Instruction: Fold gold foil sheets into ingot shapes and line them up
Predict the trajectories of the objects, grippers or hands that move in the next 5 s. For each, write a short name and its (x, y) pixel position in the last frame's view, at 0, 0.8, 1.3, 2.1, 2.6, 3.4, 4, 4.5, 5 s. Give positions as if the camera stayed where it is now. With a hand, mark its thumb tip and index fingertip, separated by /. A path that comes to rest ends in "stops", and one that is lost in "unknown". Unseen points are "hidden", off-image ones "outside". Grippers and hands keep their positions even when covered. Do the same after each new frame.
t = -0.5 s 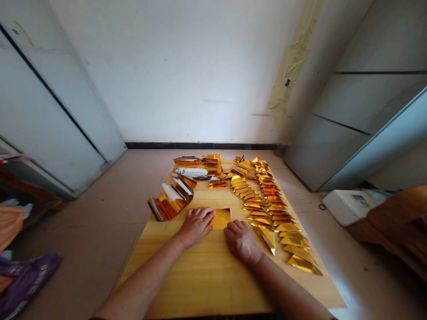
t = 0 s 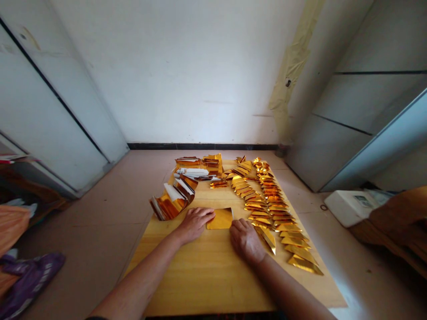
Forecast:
left hand: (203, 223)/(217, 217) (213, 223)/(216, 219) (210, 214)/(213, 213) (205, 212)/(211, 202) (212, 213)/(216, 212) (212, 221)/(217, 220) (209, 222)/(217, 219) (203, 224)/(210, 221) (207, 216)/(210, 209)
right hand: (232, 232)/(232, 236) (226, 226)/(227, 227) (227, 213)/(227, 216) (228, 210)/(228, 212) (227, 210)/(228, 210) (223, 216)/(222, 219) (226, 224)/(226, 226) (228, 221)/(228, 226) (227, 216)/(226, 212)

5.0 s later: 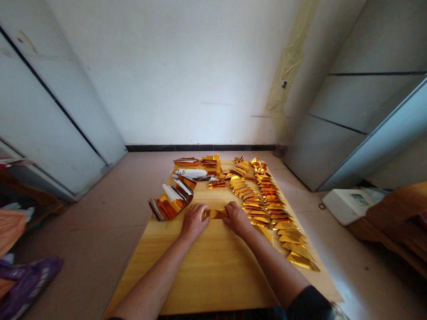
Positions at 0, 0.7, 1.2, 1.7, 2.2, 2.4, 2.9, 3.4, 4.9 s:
left hand: (206, 216)/(209, 209) (205, 217)/(209, 210) (208, 220)/(211, 217) (209, 217)/(211, 217) (208, 214)/(208, 216) (209, 215)/(206, 217) (209, 215)/(207, 214) (211, 214)/(212, 214) (207, 223)/(214, 217)

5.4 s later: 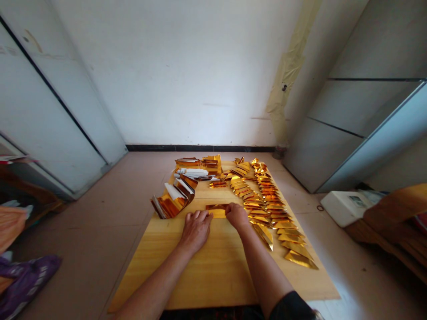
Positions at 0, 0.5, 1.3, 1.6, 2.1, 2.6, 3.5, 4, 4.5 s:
gold foil sheet with white backing: (216, 212) (212, 209) (214, 212) (216, 212) (215, 212) (216, 213) (216, 217) (216, 222) (215, 215)
left hand: (208, 222)/(214, 215) (208, 221)/(215, 216) (203, 213)/(205, 212) (206, 212)/(207, 211) (206, 214)/(204, 208) (207, 212)/(208, 213) (205, 224)/(213, 218) (203, 228)/(212, 224) (203, 217)/(208, 205)
right hand: (232, 212)/(227, 213) (221, 211)/(217, 210) (228, 213)/(224, 211) (228, 213)/(225, 211) (229, 213)/(225, 208) (227, 213)/(225, 209) (231, 226)/(225, 224) (234, 233)/(223, 222) (227, 217)/(222, 213)

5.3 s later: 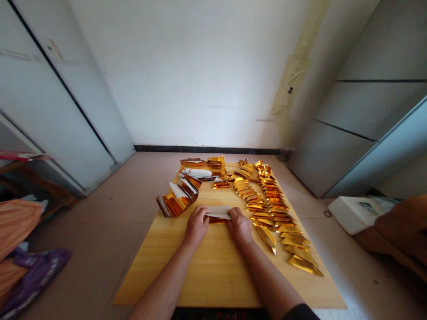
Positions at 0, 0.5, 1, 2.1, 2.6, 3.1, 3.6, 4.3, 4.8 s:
gold foil sheet with white backing: (218, 214) (218, 214) (219, 215) (218, 218) (219, 222) (219, 221) (221, 222) (221, 222) (216, 223)
left hand: (205, 217)/(210, 213) (205, 216)/(210, 209) (207, 217)/(211, 211) (202, 223)/(212, 222) (202, 223)/(212, 224) (212, 225)/(211, 229) (212, 226)/(216, 225) (212, 227)/(219, 222) (212, 227)/(214, 228)
right hand: (230, 218)/(227, 216) (230, 216)/(228, 206) (231, 217)/(228, 215) (234, 224)/(227, 222) (232, 228)/(228, 226) (225, 227)/(223, 227) (233, 219)/(230, 217) (227, 214)/(223, 209) (219, 225)/(219, 220)

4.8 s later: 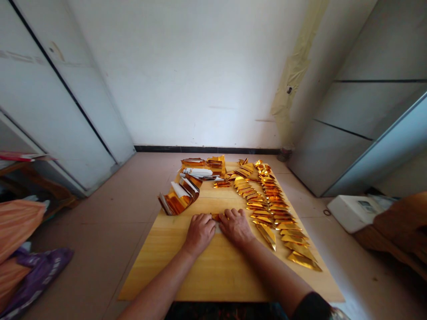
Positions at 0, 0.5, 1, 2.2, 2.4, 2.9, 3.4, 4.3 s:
right hand: (220, 223)/(220, 218) (221, 224)/(221, 219) (231, 227)/(229, 222) (231, 230)/(228, 224) (231, 227)/(228, 226) (228, 221)/(228, 223) (228, 222)/(229, 223) (232, 221)/(229, 222)

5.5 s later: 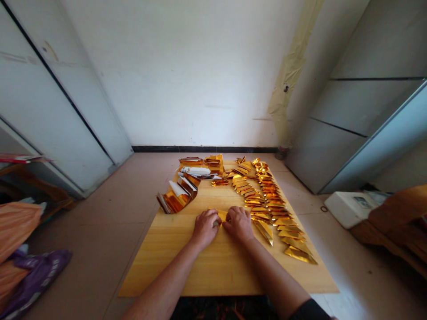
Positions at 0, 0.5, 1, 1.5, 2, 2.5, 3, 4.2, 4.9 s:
gold foil sheet with white backing: (222, 216) (217, 211) stops
left hand: (215, 226)/(221, 223) (210, 219)/(217, 218) (205, 223)/(217, 217) (213, 226)/(214, 222) (212, 223)/(213, 221) (212, 224)/(216, 221) (211, 222)/(216, 221) (206, 229)/(214, 223) (206, 229)/(214, 224)
right hand: (225, 220)/(227, 220) (224, 225)/(220, 225) (221, 226)/(216, 224) (224, 225)/(217, 225) (218, 226)/(216, 225) (218, 219)/(219, 222) (221, 222)/(218, 222) (217, 215)/(219, 214) (218, 215)/(218, 214)

